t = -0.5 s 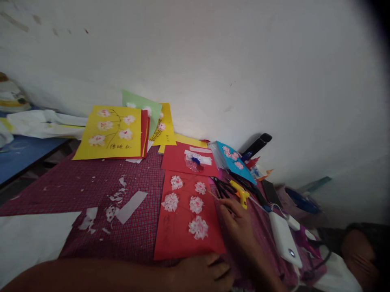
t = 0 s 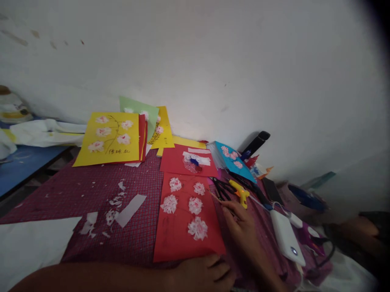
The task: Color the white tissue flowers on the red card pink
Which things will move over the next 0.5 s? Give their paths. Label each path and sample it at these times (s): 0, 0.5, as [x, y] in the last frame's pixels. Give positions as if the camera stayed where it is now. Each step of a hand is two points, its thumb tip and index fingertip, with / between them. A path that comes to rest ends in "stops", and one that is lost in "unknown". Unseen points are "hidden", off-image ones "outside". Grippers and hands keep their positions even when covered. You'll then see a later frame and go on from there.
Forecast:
thin wooden paintbrush: [222, 204] [230, 212]
left hand: [223, 291]/[229, 282] outside
right hand: [225, 210]/[220, 206] [232, 217]/[227, 212]

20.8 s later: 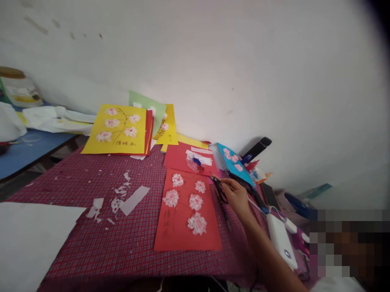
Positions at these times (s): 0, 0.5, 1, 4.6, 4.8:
thin wooden paintbrush: [221, 182] [220, 180] [239, 188] [202, 159] [201, 158]
right hand: [222, 185]/[220, 183] [219, 175]/[217, 174] [242, 187]/[236, 186] [202, 165]/[201, 168] [200, 163]/[199, 166]

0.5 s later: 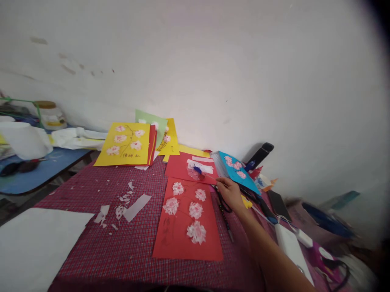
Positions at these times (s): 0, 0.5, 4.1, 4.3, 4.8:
thin wooden paintbrush: [218, 187] [235, 194] [202, 168] [201, 166] [197, 164]
right hand: [218, 182]/[216, 181] [240, 194]/[235, 193] [202, 173]/[201, 177] [200, 171]/[199, 174] [197, 168]/[195, 171]

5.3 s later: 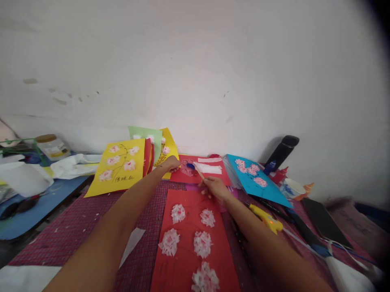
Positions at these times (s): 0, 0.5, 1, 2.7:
thin wooden paintbrush: [202, 175] [209, 172] [205, 185] [210, 184]
left hand: [183, 166]/[180, 167] [179, 166]/[175, 166] [181, 187]/[177, 187] outside
right hand: [202, 179]/[201, 185] [214, 175]/[213, 179] [213, 176]/[214, 178] outside

